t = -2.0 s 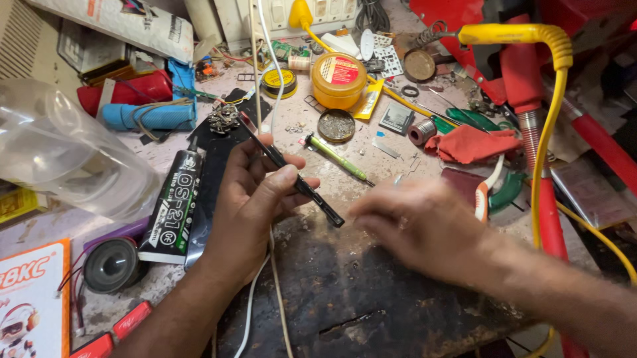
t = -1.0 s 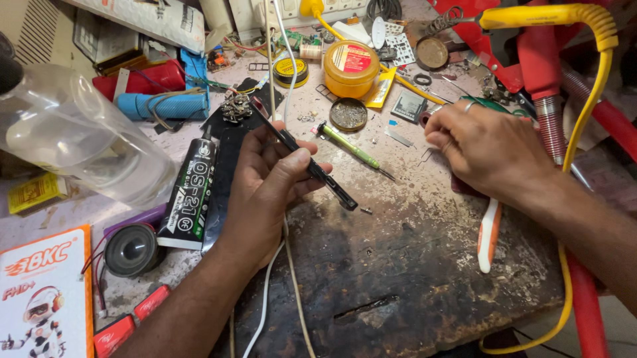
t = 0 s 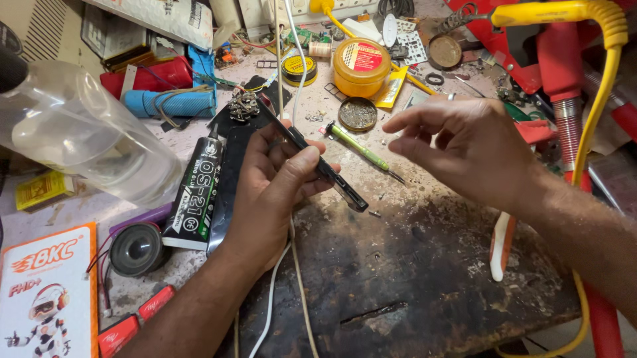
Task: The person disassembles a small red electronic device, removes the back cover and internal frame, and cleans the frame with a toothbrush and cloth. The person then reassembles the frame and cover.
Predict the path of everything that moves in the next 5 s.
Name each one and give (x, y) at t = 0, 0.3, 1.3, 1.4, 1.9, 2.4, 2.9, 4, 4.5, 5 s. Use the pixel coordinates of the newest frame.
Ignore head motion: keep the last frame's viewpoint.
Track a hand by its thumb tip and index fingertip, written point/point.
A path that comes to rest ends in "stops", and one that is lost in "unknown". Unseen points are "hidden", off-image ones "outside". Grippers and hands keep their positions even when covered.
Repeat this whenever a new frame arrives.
red and black slider phone: (317, 161) (316, 163) (337, 154) (336, 158) (339, 169) (349, 192) (355, 194) (355, 185) (354, 183) (360, 185)
left hand: (307, 153)/(291, 123) (307, 156)/(290, 127) (351, 180)/(309, 122) (359, 190)/(311, 123) (342, 190)/(351, 143) (360, 203)/(357, 151) (366, 205)/(366, 165) (399, 230)/(339, 146) (387, 217)/(334, 146) (393, 213)/(353, 153)
right hand: (401, 147)/(392, 137) (394, 170)/(391, 168) (386, 205)/(361, 164) (384, 210)/(360, 168) (381, 178)/(376, 152) (372, 194)/(372, 163) (373, 198)/(380, 171) (393, 195)/(392, 150) (388, 198)/(384, 152) (390, 200)/(387, 152)

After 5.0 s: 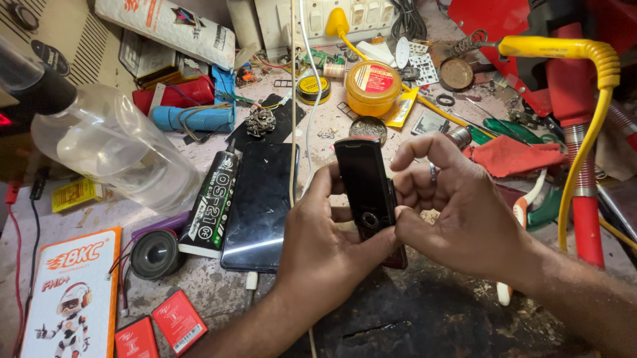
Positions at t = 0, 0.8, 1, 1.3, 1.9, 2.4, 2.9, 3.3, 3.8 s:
red and black slider phone: (369, 201) (345, 182) (346, 182) (341, 181) (345, 178) (346, 170) (389, 226) (379, 197) (368, 200)
left hand: (400, 230)/(363, 169) (375, 201)/(331, 159) (381, 201)/(334, 153) (375, 197)/(331, 154) (381, 195)/(333, 151) (378, 203)/(329, 130) (371, 217)/(399, 183) (362, 207)/(326, 140) (389, 224)/(330, 125)
right hand: (398, 216)/(397, 170) (389, 227)/(377, 163) (387, 225)/(383, 168) (390, 233)/(377, 170) (392, 240)/(380, 182) (397, 220)/(384, 157) (411, 234)/(397, 177) (400, 226)/(398, 171) (396, 226)/(399, 166)

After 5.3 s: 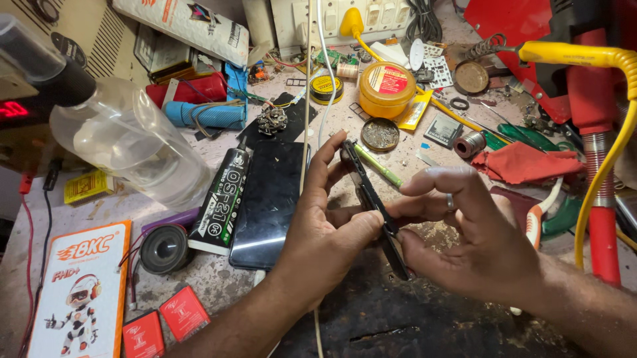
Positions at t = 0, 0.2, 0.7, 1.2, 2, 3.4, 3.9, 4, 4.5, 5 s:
red and black slider phone: (377, 211) (370, 210) (383, 211) (382, 212) (379, 210) (382, 216) (392, 216) (392, 217) (397, 221) (385, 229)
left hand: (375, 218)/(340, 135) (373, 223)/(341, 132) (398, 245)/(370, 136) (402, 240)/(368, 139) (398, 240)/(362, 135) (392, 228)/(352, 137) (416, 256)/(364, 149) (415, 254)/(361, 151) (419, 260)/(362, 155) (398, 245)/(374, 157)
right hand: (402, 238)/(420, 182) (410, 239)/(399, 174) (415, 231)/(407, 152) (409, 235)/(405, 151) (404, 228)/(408, 151) (410, 258)/(404, 184) (427, 201)/(405, 149) (427, 203)/(404, 149) (430, 185)/(415, 162) (433, 167)/(410, 152)

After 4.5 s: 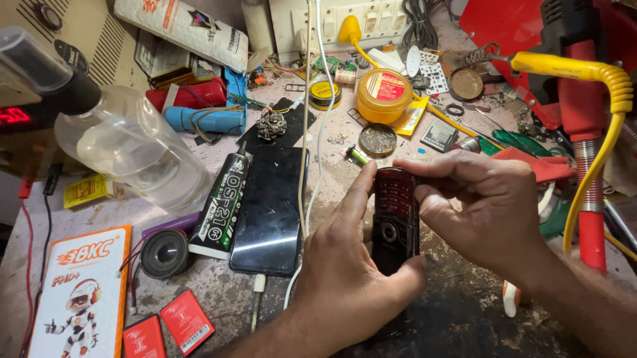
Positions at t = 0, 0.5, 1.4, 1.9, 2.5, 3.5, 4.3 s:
red and black slider phone: (394, 225) (382, 233) (344, 235) (345, 237) (346, 272) stops
black plastic phone frame: hidden (408, 217) (459, 221) (424, 228) (394, 178) (365, 175) (372, 186)
tiny metallic phone side button: hidden hidden (388, 240) (388, 240) (388, 240) hidden (428, 182)
left hand: (416, 264)/(360, 159) (395, 248)/(372, 161) (347, 204)/(341, 174) (350, 219)/(333, 178) (356, 232)/(371, 176) (347, 186)/(345, 168) (350, 189)/(333, 163)
right hand: (427, 189)/(412, 167) (429, 171)/(407, 157) (438, 181)/(431, 179) (436, 183)/(418, 172) (433, 167)/(430, 144) (397, 246)/(395, 234) (441, 186)/(433, 174)

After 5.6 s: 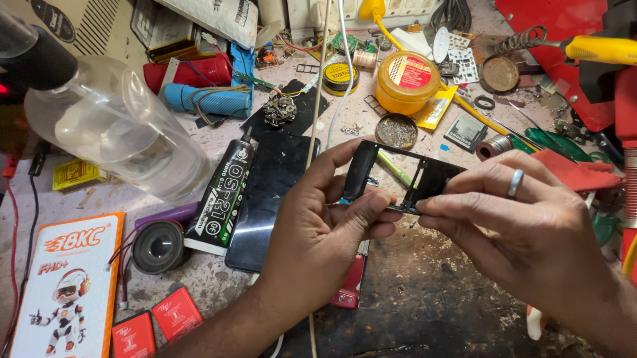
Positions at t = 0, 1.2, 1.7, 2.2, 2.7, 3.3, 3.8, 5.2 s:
black plastic phone frame: (403, 179) (419, 185) (423, 191) (416, 184) (420, 187) (422, 204) (413, 185) (402, 185)
left hand: (380, 198)/(368, 143) (372, 192)/(364, 169) (378, 196)/(372, 172) (373, 190)/(364, 177) (394, 212)/(393, 191) (398, 213)/(398, 204) (392, 213)/(390, 204) (376, 196)/(385, 188)
right hand: (437, 231)/(428, 205) (457, 236)/(434, 231) (457, 226)/(453, 225) (436, 223)/(454, 206) (433, 231)/(447, 219) (431, 230)/(432, 229) (430, 226)/(437, 218) (448, 211)/(451, 181)

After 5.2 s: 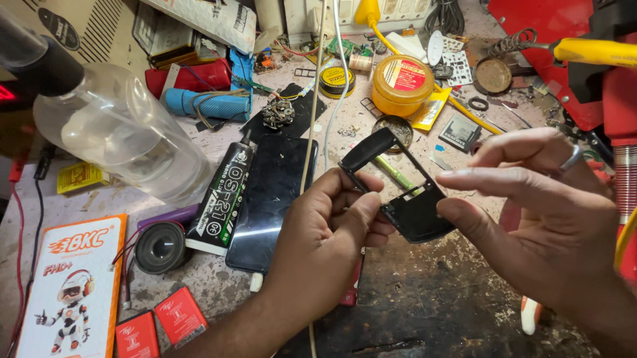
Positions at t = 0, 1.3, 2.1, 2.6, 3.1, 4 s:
black plastic phone frame: (398, 186) (424, 200) (440, 188) stops
orange and white toothbrush: (530, 313) (530, 313) (539, 253) (511, 267) (559, 274) (590, 247)
red cloth: (600, 175) (600, 175) (600, 175) (487, 185) (494, 183) (485, 222)
tiny metallic phone side button: hidden hidden (389, 202) (393, 206) (395, 209) (399, 223)
left hand: (374, 197)/(381, 188) (389, 220)/(390, 193) (383, 211)/(393, 194) (380, 210)/(399, 198) (386, 216)/(401, 204) (393, 236)/(407, 210)
right hand: (444, 210)/(446, 181) (401, 285)/(414, 206) (526, 246)/(546, 216) (510, 293)/(536, 244) (557, 300)/(568, 251) (586, 272)/(602, 225)

